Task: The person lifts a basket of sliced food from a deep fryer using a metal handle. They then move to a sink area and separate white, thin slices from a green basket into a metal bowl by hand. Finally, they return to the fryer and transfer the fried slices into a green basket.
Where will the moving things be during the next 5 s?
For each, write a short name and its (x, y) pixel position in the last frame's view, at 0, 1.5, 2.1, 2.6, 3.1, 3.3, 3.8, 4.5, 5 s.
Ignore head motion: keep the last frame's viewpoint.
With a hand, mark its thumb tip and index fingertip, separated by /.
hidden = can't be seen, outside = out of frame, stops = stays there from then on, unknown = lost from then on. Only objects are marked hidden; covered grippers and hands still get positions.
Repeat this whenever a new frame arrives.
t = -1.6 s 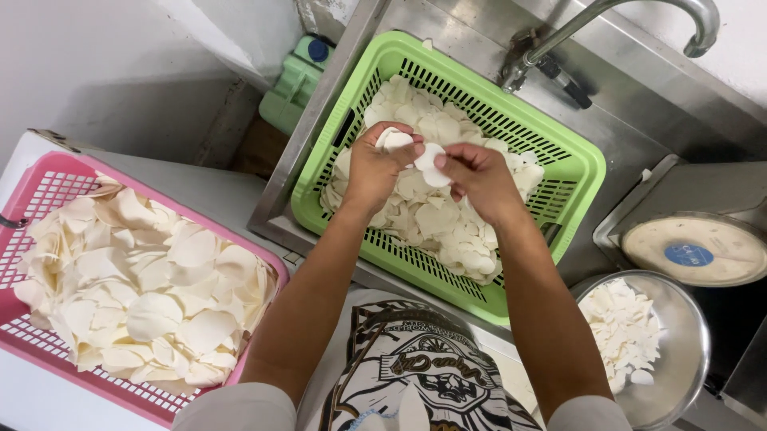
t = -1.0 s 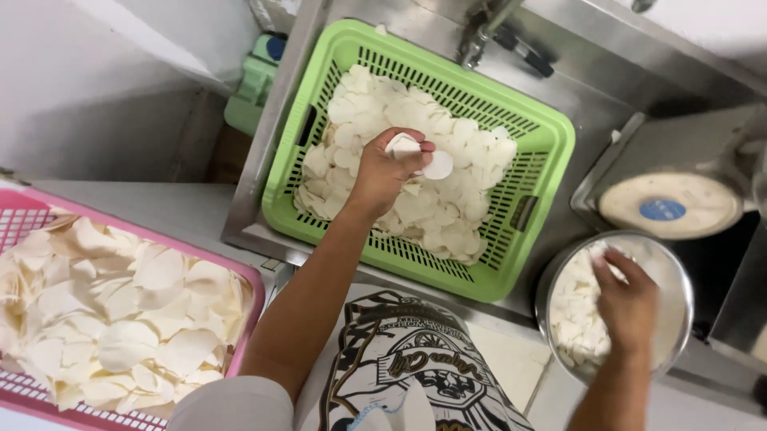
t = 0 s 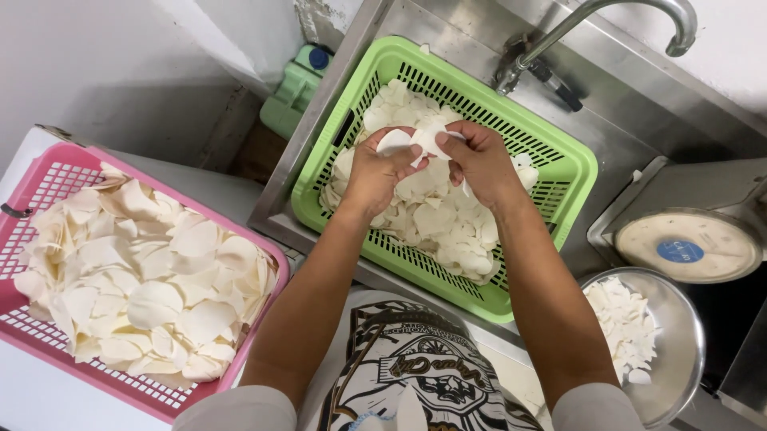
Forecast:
small stack of round white slices: (397, 144) (533, 237) (636, 342) (584, 296) hidden hidden hidden hidden hidden
thin white slice piece: (434, 135) (638, 317) hidden hidden hidden hidden hidden hidden hidden
left hand: (422, 149)/(414, 133) (548, 232)/(543, 231) (652, 338)/(655, 334) (592, 294)/(586, 281) (397, 217)/(394, 213) (390, 214)/(386, 209) (384, 213)/(383, 210) (393, 206)/(391, 203) (407, 205)/(405, 210)
right hand: (436, 138)/(438, 138) (621, 312)/(629, 304) (621, 349)/(622, 347) (591, 298)/(591, 294) (480, 155)/(472, 156) (458, 113)/(447, 118) (434, 172)/(435, 169) (456, 170)/(459, 169) (623, 344)/(634, 341)

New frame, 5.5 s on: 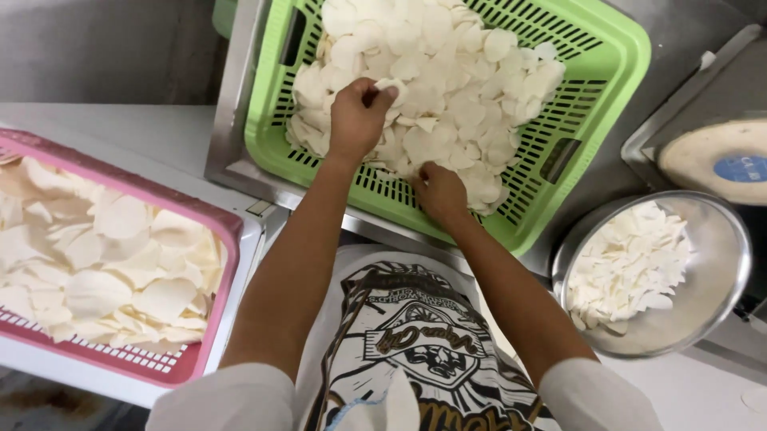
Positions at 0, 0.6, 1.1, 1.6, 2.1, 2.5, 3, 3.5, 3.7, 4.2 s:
left hand: (394, 94)/(387, 99) (396, 166)/(389, 174) (379, 158)/(375, 167) (391, 163)/(386, 174) (412, 143)/(409, 141) (428, 137)/(427, 129) (608, 265)/(635, 236) (455, 209)/(457, 191) (408, 220)/(410, 203) (359, 228)/(363, 214)
right hand: (412, 179)/(422, 179) (476, 175)/(474, 167) (393, 180)/(395, 177) (414, 187)/(413, 181) (406, 189)/(406, 190) (415, 211)/(411, 207) (625, 280)/(625, 275) (756, 263)/(751, 260) outside (503, 147)/(503, 143)

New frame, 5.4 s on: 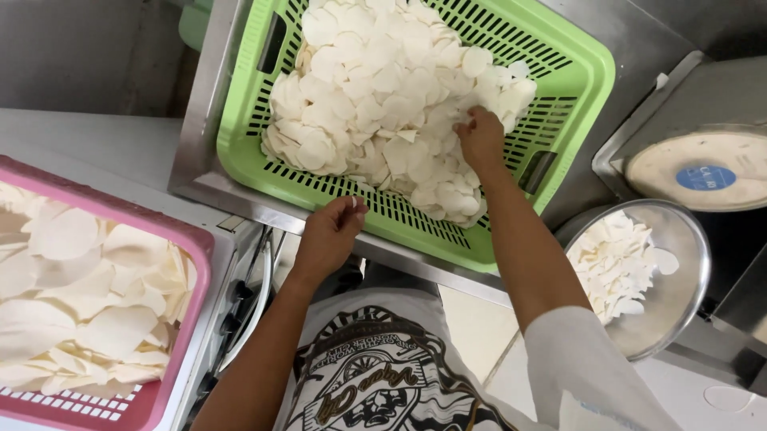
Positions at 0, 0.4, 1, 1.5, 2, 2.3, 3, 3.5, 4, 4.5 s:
broken white slice: hidden hidden hidden hidden hidden (500, 119) (498, 211) (584, 199) (693, 284) hidden
left hand: (358, 217)/(362, 201) (401, 180)/(400, 172) (444, 138)/(441, 144) (403, 177)/(403, 167) (398, 178)/(398, 180) (395, 179)/(394, 180) (492, 209)/(491, 201) (471, 184)/(455, 178) (612, 291)/(636, 259) (416, 336)/(417, 324)
right hand: (457, 125)/(466, 119) (519, 157)/(529, 154) (534, 242)/(538, 237) (465, 144)/(479, 138) (466, 160)/(467, 165) (492, 122)/(499, 127) (506, 220)/(507, 216) (575, 209)/(572, 212) (663, 297)/(665, 283) (545, 298)/(536, 282)

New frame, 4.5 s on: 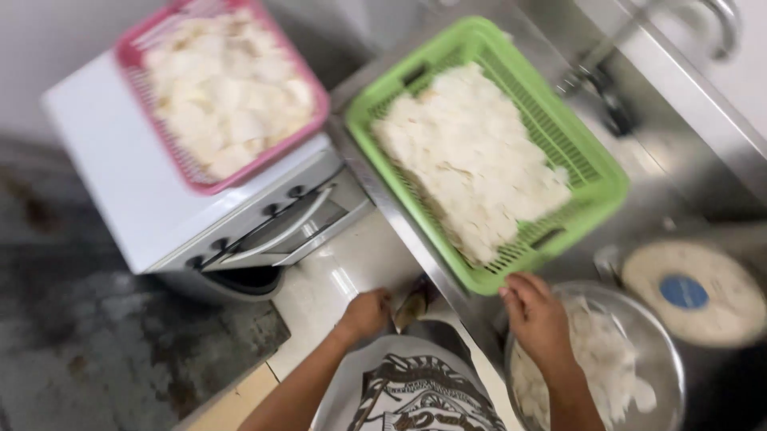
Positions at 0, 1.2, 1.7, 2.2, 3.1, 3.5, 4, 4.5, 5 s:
left hand: (385, 307)/(390, 304) outside unknown
right hand: (506, 295)/(504, 283) outside outside outside outside outside outside outside outside

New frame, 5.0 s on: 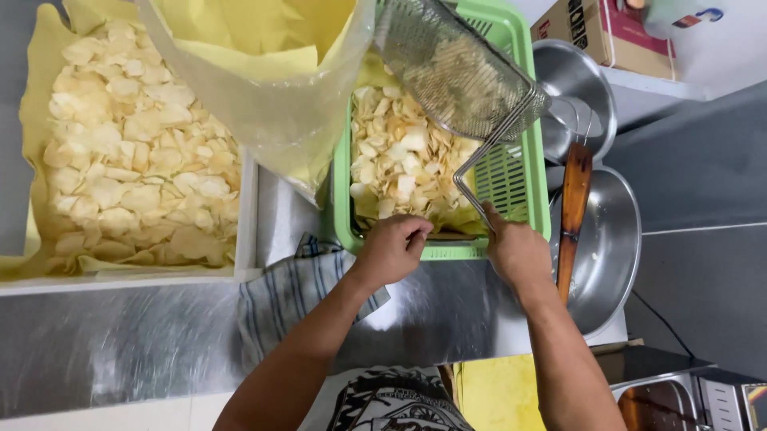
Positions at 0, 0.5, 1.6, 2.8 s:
wire fryer basket: (455, 69) (481, 80) (616, 130) (587, 131)
mesh skimmer with long wooden handle: (572, 215) (572, 215) (564, 231) outside
left hand: (423, 231)/(433, 224) (427, 234)/(436, 230) (631, 298)/(632, 284) (577, 176)/(575, 164)
right hand: (495, 227)/(485, 207) (502, 241)/(494, 209) (566, 343)/(603, 324) outside

